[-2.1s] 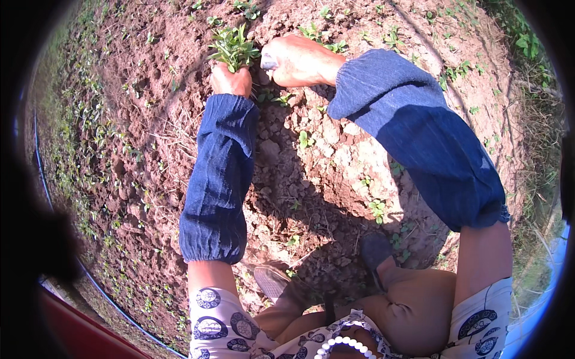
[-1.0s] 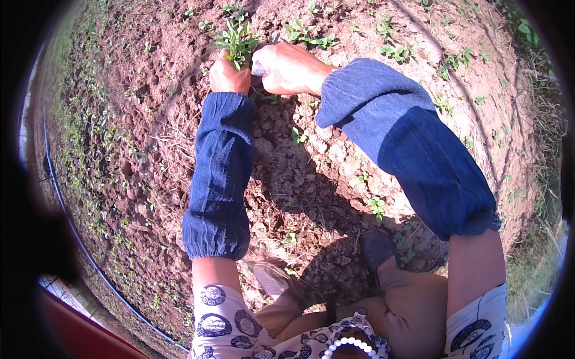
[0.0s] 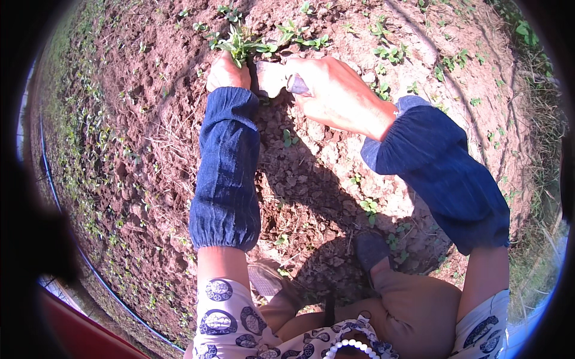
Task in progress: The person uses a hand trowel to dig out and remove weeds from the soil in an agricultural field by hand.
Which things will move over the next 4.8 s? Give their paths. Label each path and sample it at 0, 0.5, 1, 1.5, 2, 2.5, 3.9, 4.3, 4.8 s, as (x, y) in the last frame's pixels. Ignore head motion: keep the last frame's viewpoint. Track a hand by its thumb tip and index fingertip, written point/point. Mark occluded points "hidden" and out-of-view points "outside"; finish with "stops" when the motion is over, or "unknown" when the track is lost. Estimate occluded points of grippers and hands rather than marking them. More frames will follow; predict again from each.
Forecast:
metal hand trowel: (280, 81) (285, 84) (293, 83) (292, 83) (286, 78) (297, 80) (328, 41) (342, 48) (384, 49)
bunch of green leafy weeds: (239, 46) (221, 53) (194, 75) (223, 48) (216, 52) (217, 53) (304, 23) (282, 21) (279, 17)
left hand: (241, 61)/(231, 59) (234, 65)/(226, 60) (214, 66)/(210, 64) (238, 54)/(231, 49) (230, 51)/(226, 46) (229, 61)/(224, 61) (304, 35)/(295, 29) (297, 32)/(293, 28) (285, 31)/(284, 25)
right hand: (304, 96)/(289, 79) (319, 100)/(307, 83) (327, 99)/(312, 81) (321, 101)/(308, 83) (311, 93)/(306, 82) (333, 97)/(319, 80) (338, 54)/(330, 50) (352, 59)/(350, 51) (404, 65)/(404, 55)

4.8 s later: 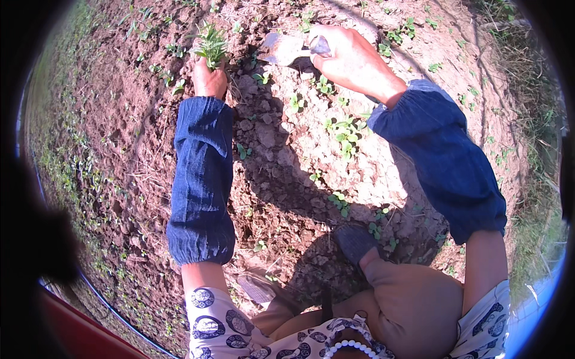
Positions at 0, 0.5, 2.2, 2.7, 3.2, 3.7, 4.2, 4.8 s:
metal hand trowel: (293, 48) (314, 52) (399, 140) (395, 144) (408, 148) (398, 145) (412, 155) (441, 131)
bunch of green leafy weeds: (211, 47) (214, 51) (364, 106) (368, 107) (347, 95) (346, 92) (281, 76) (320, 80)
left hand: (219, 59)/(218, 52) (224, 54)/(223, 55) (348, 112)/(354, 98) (358, 113)/(358, 103) (346, 109)/(347, 100) (353, 107)/(352, 90) (315, 90)/(308, 85) (341, 96)/(332, 95)
right hand: (316, 56)/(316, 46) (333, 55)/(335, 47) (412, 150)/(408, 137) (406, 166)/(402, 142) (415, 172)/(410, 152) (406, 167)/(413, 156) (420, 183)/(426, 168) (447, 164)/(452, 150)

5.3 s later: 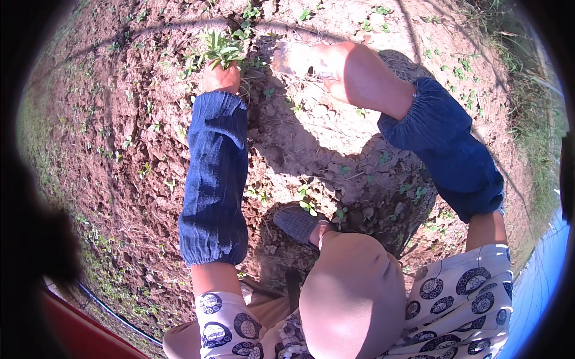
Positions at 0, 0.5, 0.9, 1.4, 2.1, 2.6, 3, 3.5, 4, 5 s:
metal hand trowel: (299, 62) (278, 53) (294, 60) (287, 53) (269, 43) (282, 47) (247, 56) (258, 64) (243, 60) (203, 43)
bunch of green leafy weeds: (222, 51) (258, 54) (246, 54) (188, 79) (253, 67) (171, 82) (225, 63) (222, 65) (224, 62) (158, 85)
left hand: (233, 58)/(227, 54) (248, 70)/(243, 61) (243, 69)/(237, 63) (203, 88)/(204, 88) (239, 86)/(238, 71) (189, 84)/(190, 85) (221, 81)/(211, 70) (219, 85)/(211, 72) (224, 78)/(216, 76) (176, 86)/(177, 84)
right hand: (326, 74)/(314, 53) (289, 58)/(289, 53) (306, 67)/(295, 60) (309, 59)/(291, 39) (276, 54)/(271, 46) (297, 51)/(285, 40) (260, 55)/(257, 52) (279, 65)/(272, 61) (252, 59)/(252, 55) (220, 45)/(217, 45)

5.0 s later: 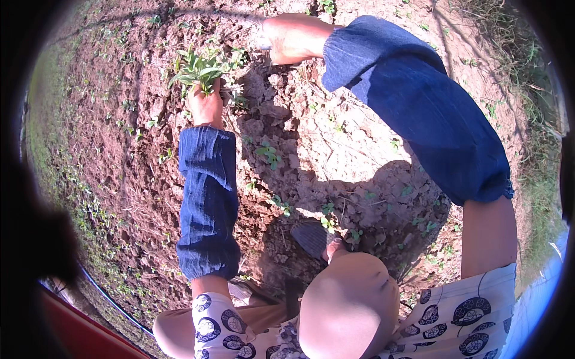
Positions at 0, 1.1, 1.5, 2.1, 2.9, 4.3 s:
metal hand trowel: (261, 41) (279, 55) (274, 58) (267, 46) (231, 27) (223, 43)
bunch of green leafy weeds: (199, 72) (253, 55) (255, 53) (179, 59) (223, 55) (180, 46)
left hand: (217, 77)/(219, 75) (234, 67)/(239, 53) (239, 67)/(241, 51) (185, 66)/(181, 65) (220, 66)/(219, 53) (181, 58)/(180, 51)
right hand: (279, 49)/(275, 47) (289, 61)/(279, 54) (284, 64)/(278, 60) (294, 56)/(284, 48) (232, 31)/(226, 31) (236, 52)/(233, 51)

